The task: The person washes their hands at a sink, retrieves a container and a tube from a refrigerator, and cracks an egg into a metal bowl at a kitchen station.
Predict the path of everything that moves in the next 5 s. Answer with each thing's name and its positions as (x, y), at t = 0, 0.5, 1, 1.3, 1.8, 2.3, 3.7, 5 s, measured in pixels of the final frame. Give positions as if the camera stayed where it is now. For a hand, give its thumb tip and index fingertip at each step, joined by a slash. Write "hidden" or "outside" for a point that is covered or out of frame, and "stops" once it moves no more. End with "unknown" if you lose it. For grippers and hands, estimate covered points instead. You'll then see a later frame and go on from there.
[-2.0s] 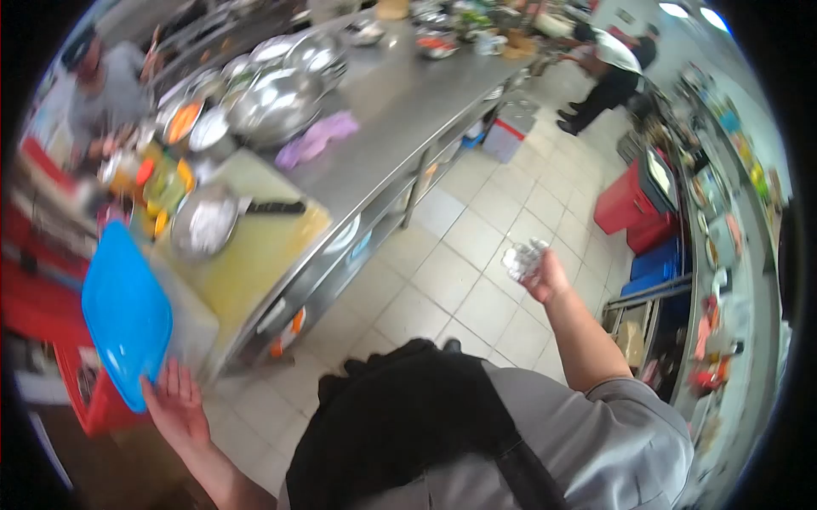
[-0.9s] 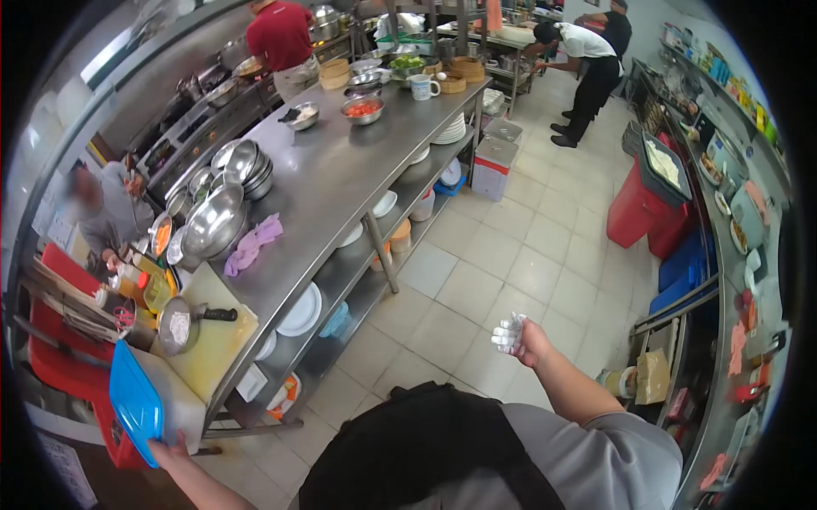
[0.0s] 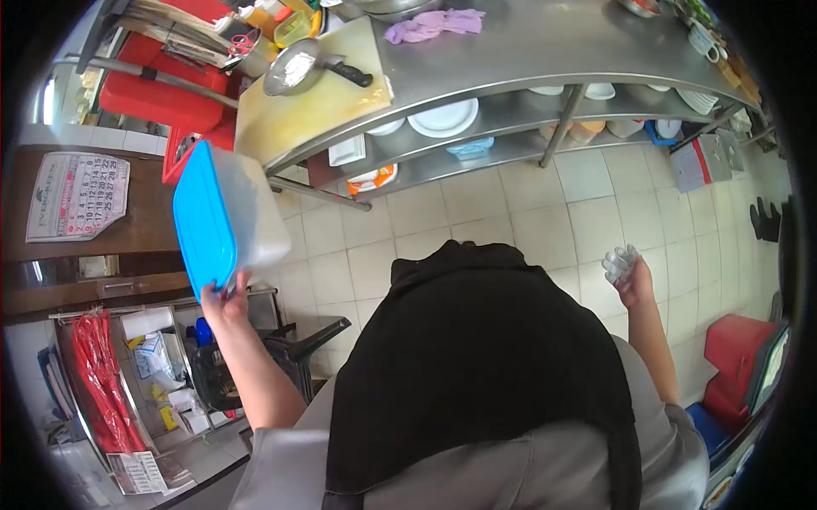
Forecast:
plastic container with blue lid: (223, 219) (330, 279) (409, 230) (417, 188) (423, 172) (425, 162) stops
medium steel mixing bowl: outside outside hidden hidden hidden hidden outside (543, 2)
left hand: (210, 278)/(217, 270) (313, 318)/(308, 303) (388, 253)/(388, 256) (401, 207)/(403, 208) (414, 178)/(419, 180) (416, 246)/(411, 247) outside outside
right hand: (633, 251)/(619, 251) (652, 271)/(642, 269) (673, 298)/(661, 304) (670, 322)/(657, 327) (660, 337)/(649, 345) (664, 312)/(651, 318) (687, 317)/(671, 315) (697, 300)/(683, 299)

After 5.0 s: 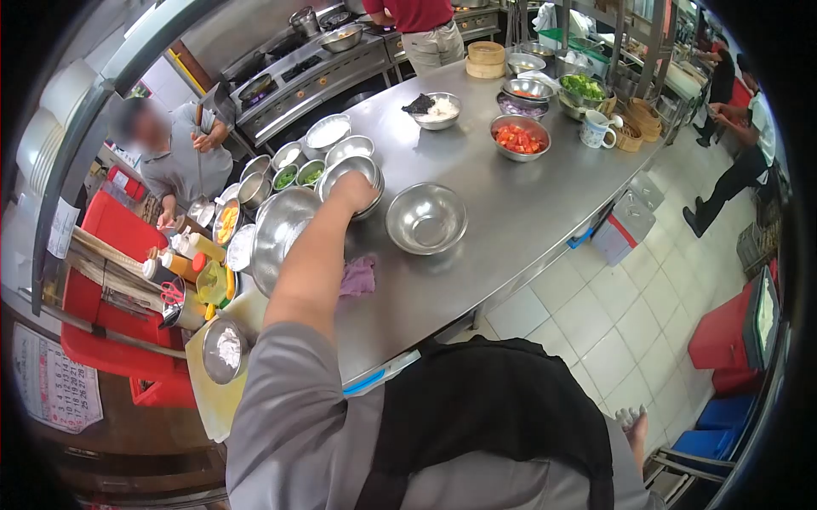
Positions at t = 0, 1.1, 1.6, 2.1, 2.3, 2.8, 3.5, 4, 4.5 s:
steel bowl of flour-coated food: (225, 349) (225, 349) (225, 349) (225, 349) (225, 349) (218, 347) (513, 177) (618, 192) (665, 167)
medium steel mixing bowl: (426, 218) (426, 215) (359, 147) (347, 169) (347, 169) (347, 169) (347, 169) (347, 169) hidden
small steel bowl: (350, 180) (499, 216) (499, 216) (499, 216) (499, 216) (505, 217) (650, 296) (699, 297) (722, 267)
left hand: (374, 191)/(364, 191) (448, 240)/(440, 233) (374, 179)/(364, 165) (201, 328)/(206, 334) (197, 379)/(196, 391) (213, 371)/(221, 369) (511, 199)/(509, 202) (613, 195)/(611, 199) (660, 160)/(659, 164)
right hand: (647, 403)/(633, 407) (641, 418)/(629, 419) (646, 386)/(632, 388) (566, 269)/(550, 284) (528, 238)/(513, 261) (515, 242)/(504, 254) (647, 315)/(637, 312) (692, 309)/(687, 309) (715, 276)/(711, 274)

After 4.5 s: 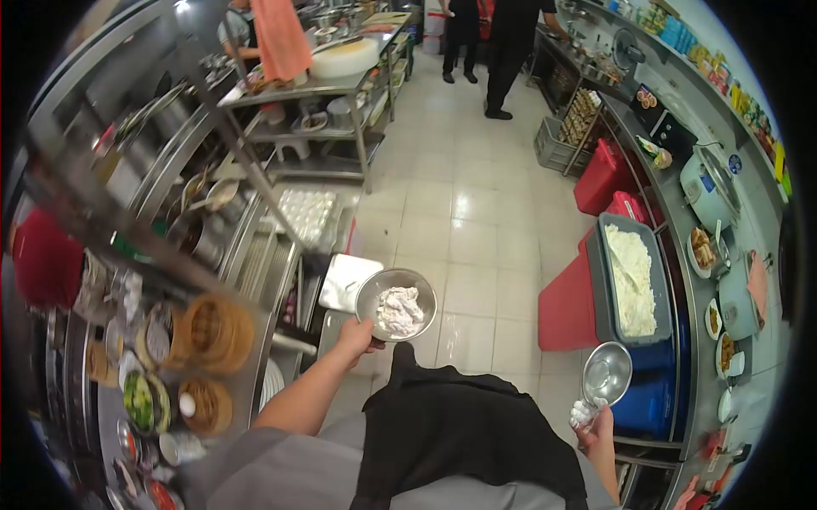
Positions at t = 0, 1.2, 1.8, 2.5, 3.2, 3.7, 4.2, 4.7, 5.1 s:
steel bowl of flour-coated food: (396, 305) (399, 116) (413, 66) (416, 38) (418, 10) (400, 1) (390, 5) (373, 9) (371, 6)
small steel bowl: (606, 375) (549, 125) (509, 80) (466, 40) (457, 28) (448, 18) (438, 12) (433, 8) (426, 5)
left hand: (369, 323)/(376, 321) (389, 120)/(389, 126) (412, 70)/(412, 75) (413, 40)/(414, 43) (416, 9)/(416, 11) (400, 1)/(401, 3) (393, 5)/(394, 7) (377, 8)/(377, 10) (396, 4)/(396, 6)
right hand: (598, 398)/(587, 401) (554, 136)/(544, 138) (514, 83)/(509, 88) (470, 43)/(466, 45) (461, 29)/(458, 31) (451, 19)/(449, 21) (442, 12)/(441, 14) (436, 8)/(435, 10) (429, 4)/(427, 6)

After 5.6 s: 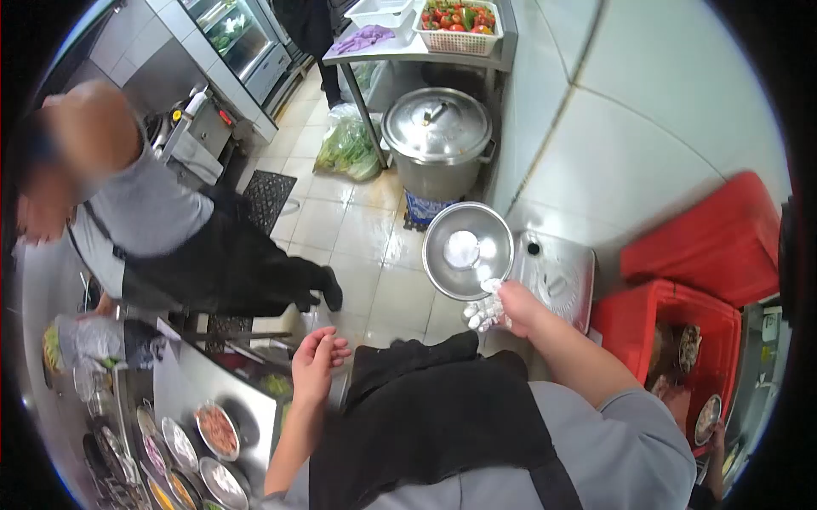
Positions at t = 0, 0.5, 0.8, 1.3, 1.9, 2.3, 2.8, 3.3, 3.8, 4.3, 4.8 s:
small steel bowl: (468, 251) (398, 133) (364, 96) (295, 66) (260, 69) (255, 59) (266, 32) (313, 18) (332, 18) (366, 1) outside
left hand: (327, 336)/(333, 332) (274, 176)/(279, 176) (260, 136)/(264, 138) (243, 166)/(242, 175) (224, 169)/(223, 175) (209, 91)/(209, 95) (222, 46)/(224, 48) (235, 36)/(237, 36) (264, 22)/(263, 25) (293, 33)/(291, 36) outside/(337, 1)
right hand: (485, 283)/(472, 295) (401, 145)/(393, 158) (365, 100)/(361, 111) (298, 64)/(297, 75) (259, 67)/(258, 75) (258, 60)/(254, 65) (266, 33)/(262, 38) (307, 19)/(305, 23) (330, 17)/(326, 22) outside/(359, 3) outside

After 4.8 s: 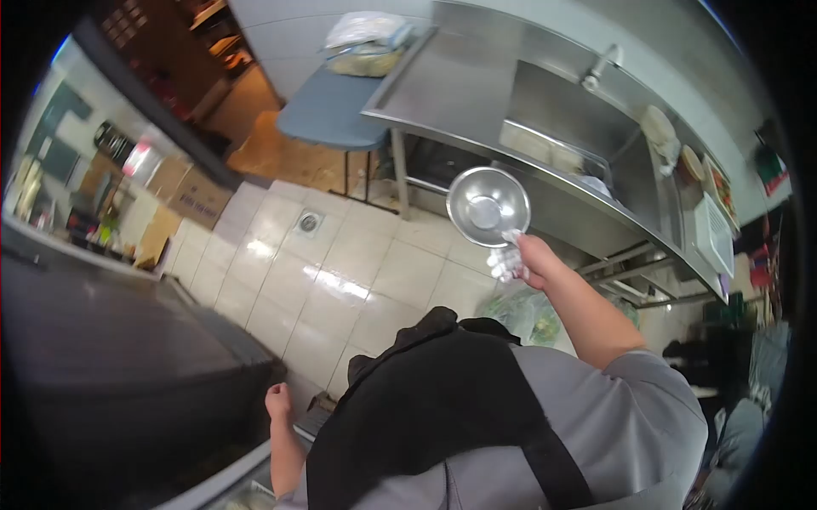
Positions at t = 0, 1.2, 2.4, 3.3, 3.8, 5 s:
small steel bowl: (488, 207) (457, 83) stops
left hand: (286, 384)/(287, 387) (327, 212)/(324, 213) (389, 75)/(384, 80) (594, 100)/(595, 103) (598, 101)/(601, 112) (598, 110)/(595, 103)
right hand: (509, 232)/(496, 245) (575, 110)/(564, 119) (588, 100)/(582, 99) (605, 98)/(598, 93) (595, 102)/(594, 103) (598, 95)/(595, 94)

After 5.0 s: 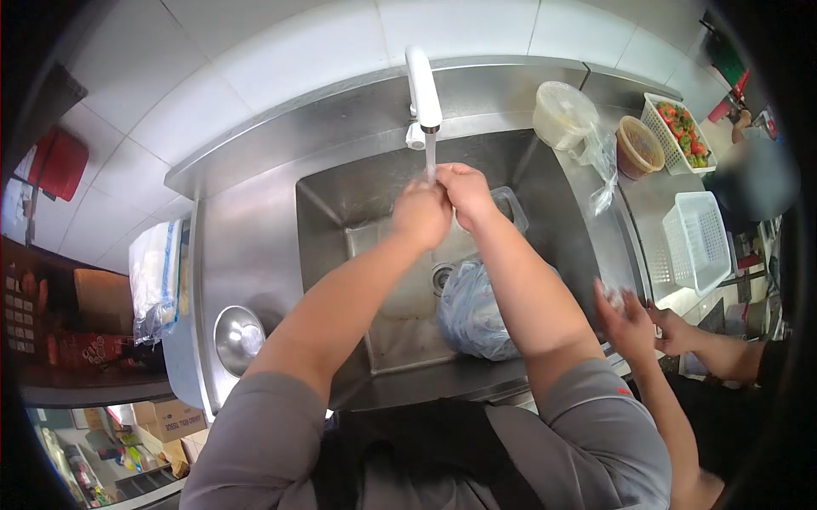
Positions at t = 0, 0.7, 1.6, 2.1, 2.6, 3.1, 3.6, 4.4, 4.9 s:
small steel bowl: (240, 340) (240, 340) (240, 340) (270, 305) (440, 209) (437, 210) (325, 277) (232, 334) (232, 334)
left hand: (445, 204)/(436, 184) (398, 225)/(398, 231) (312, 412)/(314, 408) (223, 397)/(225, 397) (226, 393)/(229, 393) (225, 393)/(228, 393) (226, 394)/(230, 394) (225, 398)/(229, 401) (220, 400)/(223, 402)
right hand: (431, 176)/(427, 174) (391, 207)/(383, 222) (261, 349)/(288, 345) (291, 319)/(295, 306) (446, 231)/(444, 213) (463, 220)/(468, 203) (358, 275)/(357, 259) (408, 134)/(426, 134) (419, 129)/(408, 142)

